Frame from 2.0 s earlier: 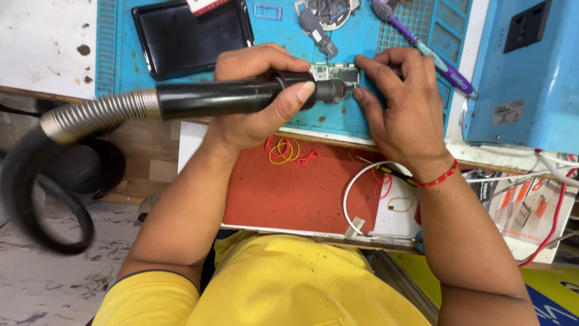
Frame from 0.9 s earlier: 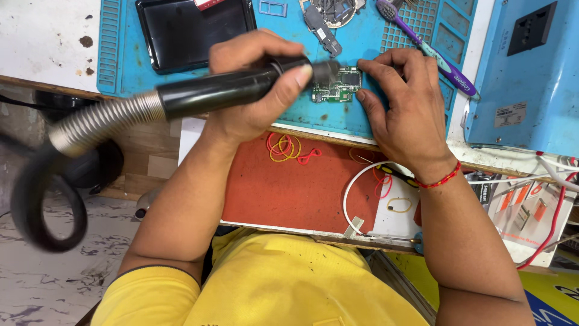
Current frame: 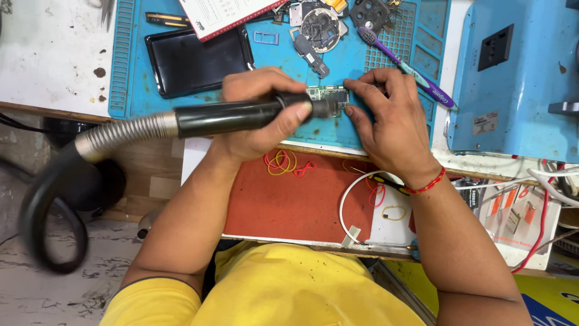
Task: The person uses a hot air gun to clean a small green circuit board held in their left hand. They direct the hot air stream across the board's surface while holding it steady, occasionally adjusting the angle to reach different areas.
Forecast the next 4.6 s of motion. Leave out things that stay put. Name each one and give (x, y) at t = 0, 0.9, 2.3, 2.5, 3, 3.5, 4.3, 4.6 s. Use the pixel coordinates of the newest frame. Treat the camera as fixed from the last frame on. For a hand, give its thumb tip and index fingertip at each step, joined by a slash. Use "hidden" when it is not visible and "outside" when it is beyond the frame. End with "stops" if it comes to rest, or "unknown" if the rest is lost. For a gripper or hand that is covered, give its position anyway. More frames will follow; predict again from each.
black hot air gun with hose: (224, 117) (213, 111) (209, 103) (201, 97) (215, 107) (219, 111) (207, 107) (207, 110)
left hand: (303, 112)/(299, 92) (300, 112)/(297, 94) (288, 90)/(289, 78) (285, 88)/(288, 85) (297, 100)/(294, 88) (299, 100)/(293, 90) (288, 83)/(285, 74) (289, 81)/(283, 69)
right hand: (348, 110)/(347, 83) (348, 111)/(347, 84) (374, 90)/(388, 45) (376, 93)/(385, 53) (348, 111)/(345, 83) stops

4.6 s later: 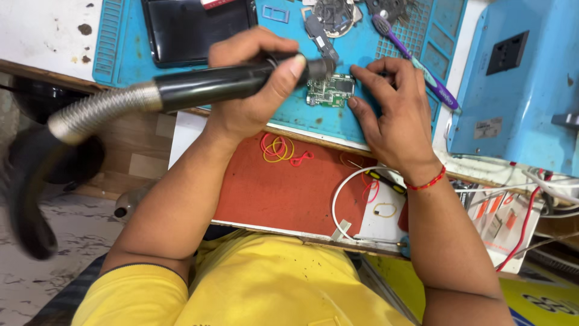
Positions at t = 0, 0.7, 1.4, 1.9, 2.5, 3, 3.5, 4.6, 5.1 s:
black hot air gun with hose: (208, 86) (201, 83) (225, 108) (213, 93) (198, 80) (219, 91) (201, 79) (223, 95) (214, 91)
left hand: (301, 63)/(294, 50) (294, 75)/(290, 63) (309, 96)/(302, 75) (303, 94)/(301, 76) (288, 50)/(284, 42) (307, 80)/(300, 65) (295, 58)/(292, 51) (311, 102)/(305, 81) (305, 80)/(299, 68)

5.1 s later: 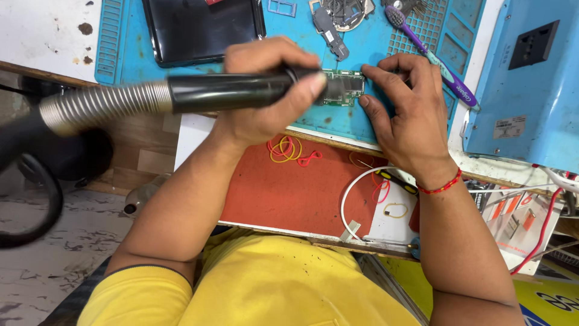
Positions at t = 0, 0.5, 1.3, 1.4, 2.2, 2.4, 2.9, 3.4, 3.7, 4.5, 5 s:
black hot air gun with hose: (223, 92) (222, 94) (209, 85) (211, 91) (216, 85) (215, 82) (229, 91) (230, 86) (227, 87) (228, 90) (231, 104)
left hand: (317, 80)/(310, 67) (320, 91)/(314, 71) (307, 68)/(303, 59) (313, 74)/(307, 60) (318, 79)/(311, 61) (319, 75)/(313, 61) (326, 80)/(319, 57) (328, 86)/(319, 63) (328, 80)/(316, 63) (328, 91)/(320, 69) (326, 87)/(318, 61)

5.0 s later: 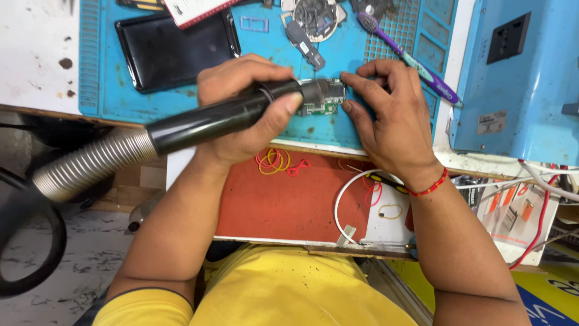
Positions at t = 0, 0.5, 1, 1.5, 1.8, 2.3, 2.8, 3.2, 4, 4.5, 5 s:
black hot air gun with hose: (203, 125) (194, 114) (207, 116) (202, 117) (204, 108) (190, 111) (188, 107) (194, 111) (197, 119) (202, 117) (207, 120)
left hand: (295, 100)/(286, 76) (287, 90)/(280, 73) (297, 100)/(287, 79) (296, 114)/(291, 91) (295, 89)/(284, 70) (293, 115)/(291, 96) (286, 96)/(281, 81) (288, 91)/(281, 76) (296, 109)/(288, 87) (298, 103)/(286, 80) (302, 106)/(292, 77)
right hand: (346, 105)/(344, 77) (350, 99)/(353, 70) (349, 104)/(348, 72) (348, 104)/(349, 73) (349, 105)/(347, 76) (347, 109)/(342, 76) (350, 121)/(354, 87) (345, 131)/(400, 76) (348, 109)/(346, 82) (355, 105)/(353, 80) (354, 102)/(355, 78)

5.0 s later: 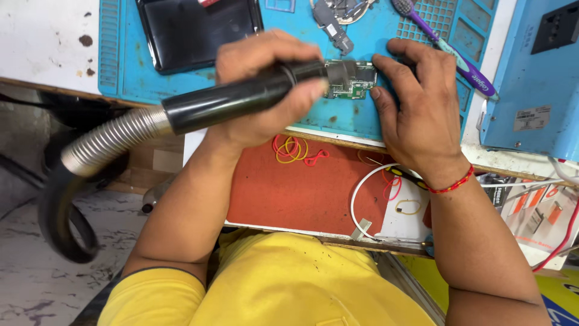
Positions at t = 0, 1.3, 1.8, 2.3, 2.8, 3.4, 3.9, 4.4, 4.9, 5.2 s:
black hot air gun with hose: (223, 101) (229, 100) (222, 103) (218, 93) (229, 104) (222, 92) (230, 98) (208, 89) (213, 98) (210, 93)
small green circuit board: (351, 81) (353, 79) (351, 79) (350, 78) (350, 78) (350, 78) (353, 78) (349, 68) (349, 73) (349, 83)
left hand: (323, 90)/(313, 59) (326, 86)/(316, 58) (323, 86)/(314, 59) (322, 95)/(319, 70) (328, 114)/(325, 85) (321, 88)/(312, 67) (325, 94)/(317, 65) (314, 87)/(309, 62) (316, 82)/(312, 60) (316, 73)/(311, 45)
right hand: (376, 90)/(378, 64) (378, 102)/(381, 79) (379, 104)/(369, 76) (374, 92)/(377, 63) (377, 92)/(376, 60) (378, 90)/(377, 66) (380, 88)/(378, 63) (378, 85)/(378, 56) stops

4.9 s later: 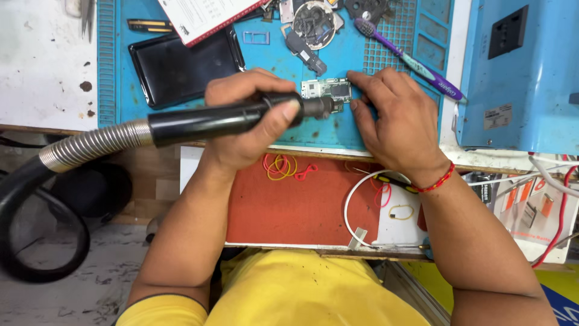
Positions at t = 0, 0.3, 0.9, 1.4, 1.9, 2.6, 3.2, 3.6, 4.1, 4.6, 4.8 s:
black hot air gun with hose: (203, 123) (200, 120) (204, 114) (212, 122) (206, 115) (202, 117) (217, 128) (213, 123) (221, 124) (209, 115) (203, 113)
left hand: (294, 102)/(290, 84) (294, 95)/(287, 71) (293, 96)/(286, 81) (302, 128)/(298, 105) (297, 100)/(293, 82) (288, 86)/(280, 68) (305, 103)/(294, 77) (303, 106)/(294, 81) (309, 106)/(296, 82) (302, 101)/(296, 83) (293, 100)/(291, 82)

